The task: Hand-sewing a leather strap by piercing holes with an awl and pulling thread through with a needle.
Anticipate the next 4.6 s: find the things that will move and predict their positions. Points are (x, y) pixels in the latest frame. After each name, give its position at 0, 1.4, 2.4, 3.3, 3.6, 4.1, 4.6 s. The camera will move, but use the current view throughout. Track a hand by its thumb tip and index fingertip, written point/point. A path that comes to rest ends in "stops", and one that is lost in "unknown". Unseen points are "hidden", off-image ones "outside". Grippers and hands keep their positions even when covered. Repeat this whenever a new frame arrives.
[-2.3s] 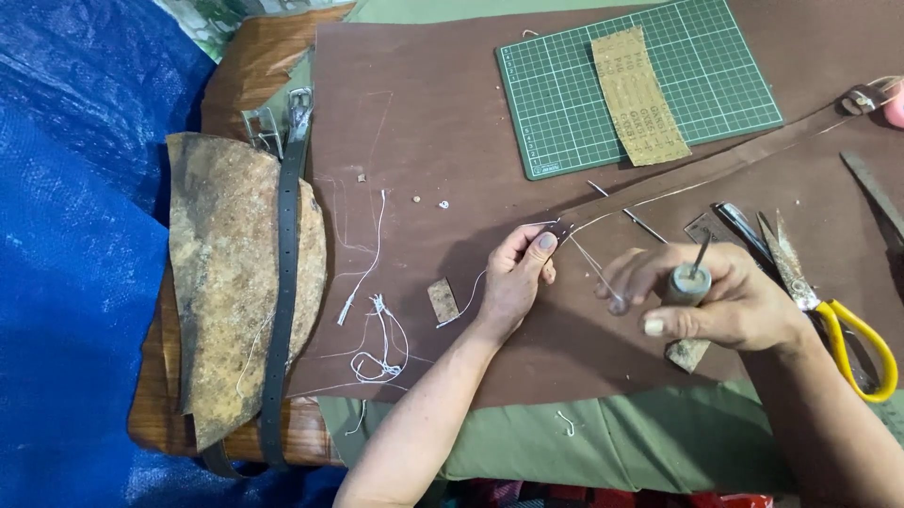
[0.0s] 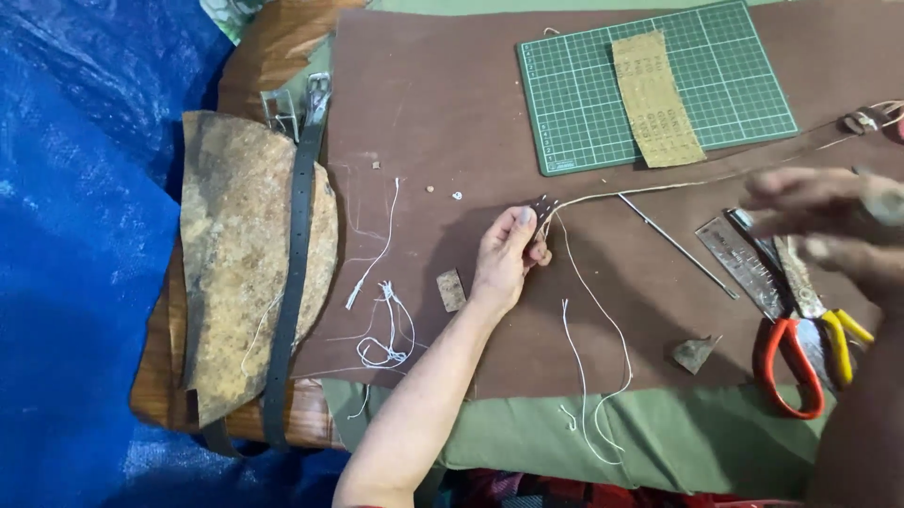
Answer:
wooden-handled awl: (881, 203) (631, 235) (673, 222) (834, 162) (853, 155) (663, 226) (647, 231)
brown leather strap: (713, 174) (757, 216) (745, 190) (736, 174) (729, 172) (750, 184) (729, 165)
long white sewing thread: (579, 275) (597, 303) (587, 278) (585, 283) (604, 271) (615, 272) (622, 310)
left hand: (529, 213)/(540, 220) (548, 238)/(571, 249) (552, 239)/(565, 242) (555, 241)/(564, 253) (553, 236)/(563, 235) (569, 241)/(574, 231) (526, 223)/(562, 226)
right hand: (793, 232)/(776, 188) (590, 255)/(590, 243) (636, 227)/(643, 230) (793, 173)/(782, 179) (834, 163)/(858, 141) (620, 225)/(621, 242) (600, 237)/(611, 241)

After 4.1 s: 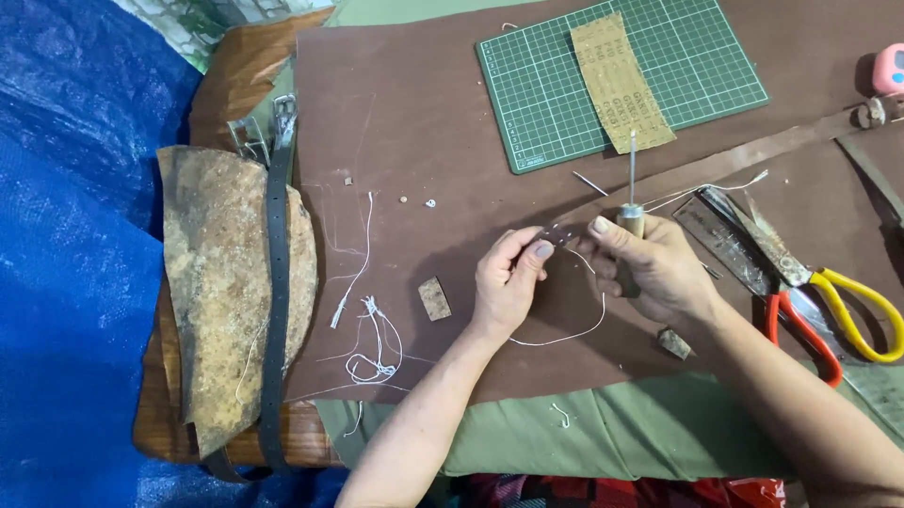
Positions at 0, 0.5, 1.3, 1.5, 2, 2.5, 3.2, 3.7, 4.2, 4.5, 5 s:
wooden-handled awl: (631, 219) (619, 223) (606, 238) (610, 233) (612, 232) (613, 230) (624, 227) (625, 228) (587, 245) (581, 258) (576, 260)
brown leather strap: (713, 167) (692, 150) (690, 162) (689, 162) (689, 160) (688, 156) (702, 157) (696, 168) (658, 147) (639, 135) (641, 137)
long white sewing thread: (590, 268) (601, 307) (597, 322) (598, 318) (599, 316) (597, 316) (600, 313) (600, 312) (582, 282) (579, 280) (580, 287)
left hand: (542, 242)/(546, 231) (494, 230)/(532, 228) (544, 243)/(542, 253) (522, 229)/(538, 251) (502, 223)/(539, 247) (536, 240)/(542, 242) (558, 261)/(541, 228) (537, 244)/(542, 235) (498, 224)/(512, 221) (502, 228)/(502, 215) (499, 223)/(502, 214)
right hand: (587, 221)/(591, 238) (573, 234)/(585, 236) (558, 248)/(579, 251) (563, 246)/(583, 250) (563, 244)/(585, 246) (561, 239)/(582, 240) (572, 235)/(589, 239) (576, 226)/(579, 234) (594, 255)/(583, 237) (580, 274)/(572, 249) (577, 275)/(567, 249)

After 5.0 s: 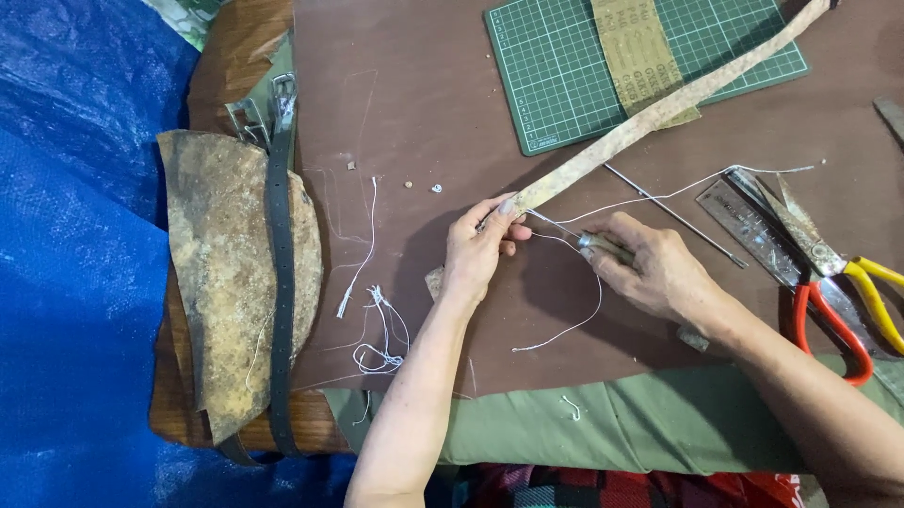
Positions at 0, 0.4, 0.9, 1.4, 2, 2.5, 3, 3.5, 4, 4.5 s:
wooden-handled awl: (590, 243) (590, 243) (587, 242) (590, 237) (641, 202) (609, 211) (592, 219) (593, 223) (578, 241) (574, 241)
brown leather strap: (664, 109) (666, 112) (662, 105) (667, 111) (706, 120) (682, 126) (672, 140) stops
long white sewing thread: (593, 271) (594, 276) (592, 275) (590, 272) (589, 275) (576, 270) (559, 268) stops
left hand: (508, 203)/(512, 194) (509, 203)/(514, 192) (510, 202)/(515, 190) (508, 204)/(515, 187) (554, 251)/(557, 205) (531, 229)/(529, 211) (504, 225)/(502, 205) (503, 223)/(504, 206) (501, 224)/(500, 206) (510, 223)/(505, 205)
right hand: (590, 259)/(580, 231) (585, 258)/(577, 230) (584, 258)/(577, 228) (581, 253)/(579, 222) (590, 214)/(609, 215) (588, 228)/(591, 212) (578, 242)/(582, 204) (573, 244)/(578, 205) (570, 251)/(566, 225) (567, 256)/(563, 231)

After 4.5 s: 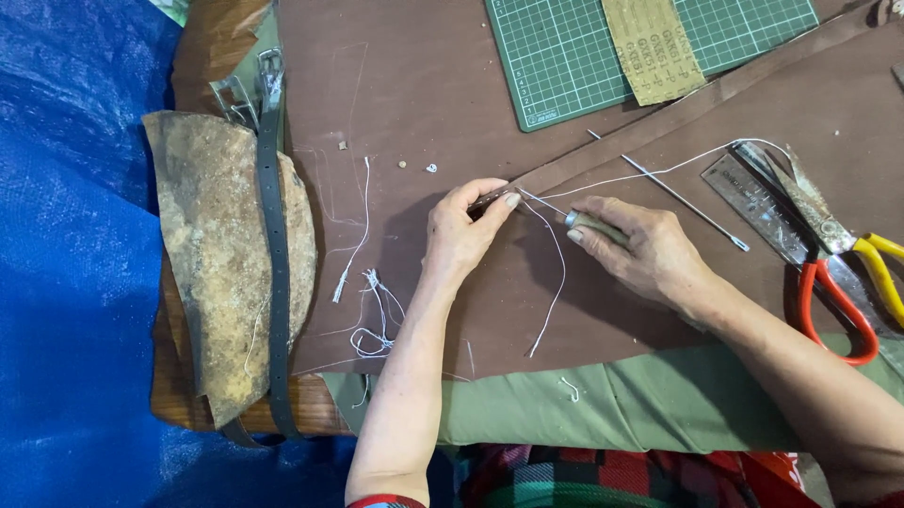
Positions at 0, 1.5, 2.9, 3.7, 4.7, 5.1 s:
wooden-handled awl: (578, 220) (574, 224) (559, 204) (534, 161) (525, 150) (554, 161)
brown leather strap: (678, 113) (681, 117) (705, 138) (707, 124) (722, 112) (728, 106)
right hand: (571, 235)/(567, 210) (571, 238)/(564, 212) (567, 226)/(568, 201) (521, 143)/(558, 129) (512, 125)/(532, 118) (568, 170)/(562, 156)

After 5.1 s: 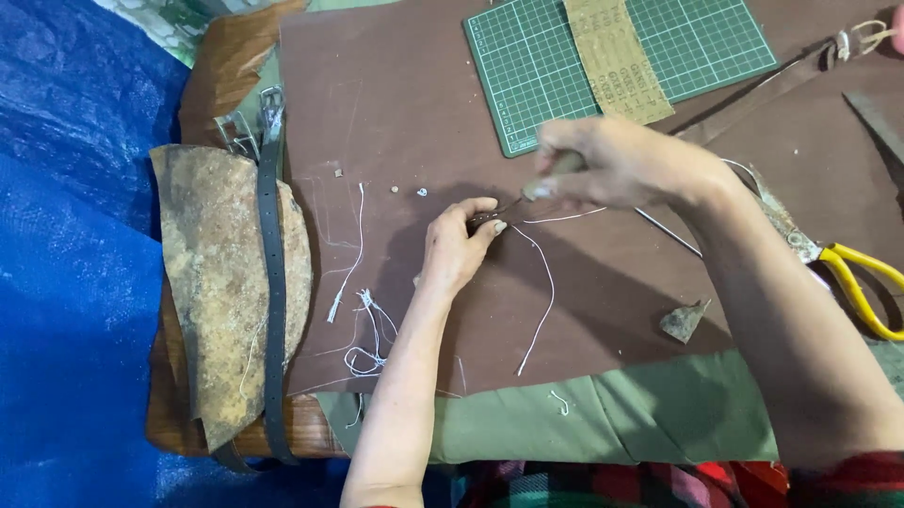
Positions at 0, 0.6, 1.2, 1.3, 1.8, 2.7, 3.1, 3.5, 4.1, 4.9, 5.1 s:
wooden-handled awl: (541, 185) (539, 234) (538, 235) (541, 234) (535, 235) (536, 230) (536, 230) (536, 235) (540, 229) (534, 210) (527, 225)
brown leather strap: (699, 133) (664, 146) (661, 149) (663, 149) (660, 142) (656, 133) (650, 125) (647, 127) (642, 119) (631, 105) (626, 116)
long white sewing thread: (547, 265) (529, 264) (527, 268) (527, 268) (527, 272) (525, 266) (533, 269) (536, 272) (532, 272) (526, 258) (528, 263)
left hand: (496, 226)/(493, 205) (485, 222)/(477, 213) (484, 222)/(482, 216) (485, 222)/(482, 217) (485, 222)/(480, 218) (482, 218)/(478, 211) (477, 222)/(473, 217) (482, 225)/(477, 219) (486, 226)/(474, 227) (474, 208)/(469, 194) (478, 213)/(471, 198)
right hand: (554, 192)/(548, 180) (553, 262)/(548, 246) (551, 241)/(546, 235) (550, 244)/(544, 229) (555, 243)/(547, 237) (544, 229)/(539, 229) (545, 243)/(537, 217) (547, 257)/(537, 239) (538, 245)/(538, 231) (563, 236)/(559, 200) (549, 243)/(538, 224)

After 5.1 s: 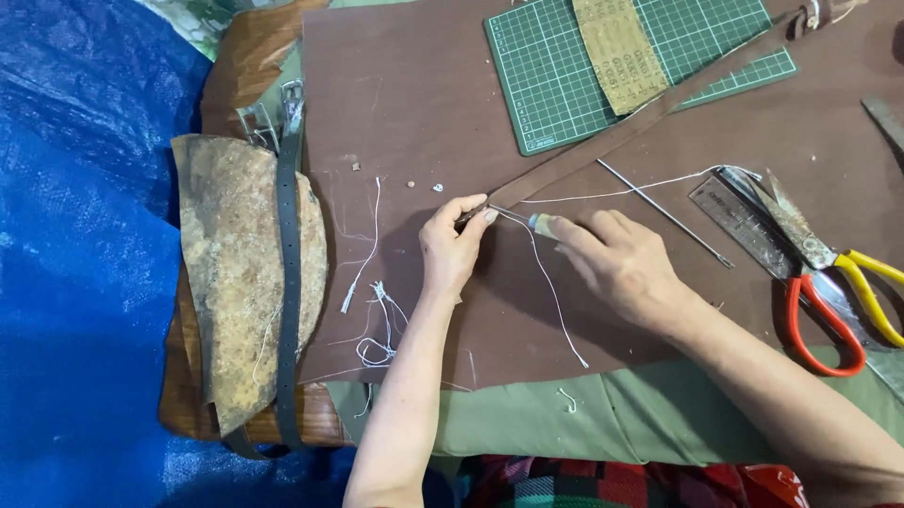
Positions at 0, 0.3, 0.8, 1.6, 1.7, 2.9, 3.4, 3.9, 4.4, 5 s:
brown leather strap: (643, 120) (667, 150) (661, 148) (667, 145) (669, 144) (659, 142) stops
left hand: (491, 213)/(485, 198) (500, 224)/(499, 209) (496, 224)/(495, 210) (495, 227)/(495, 212) (496, 227)/(496, 212) (499, 222)/(494, 207) (494, 223)/(492, 208) (495, 224)/(493, 210) stops
right hand: (562, 245)/(552, 225) (566, 257)/(564, 239) (569, 247)/(555, 229) (556, 257)/(553, 235) (555, 260)/(552, 238) (564, 256)/(554, 237) (566, 232)/(564, 232) (574, 241)/(556, 227) (564, 241)/(556, 226) (565, 230)/(563, 238)

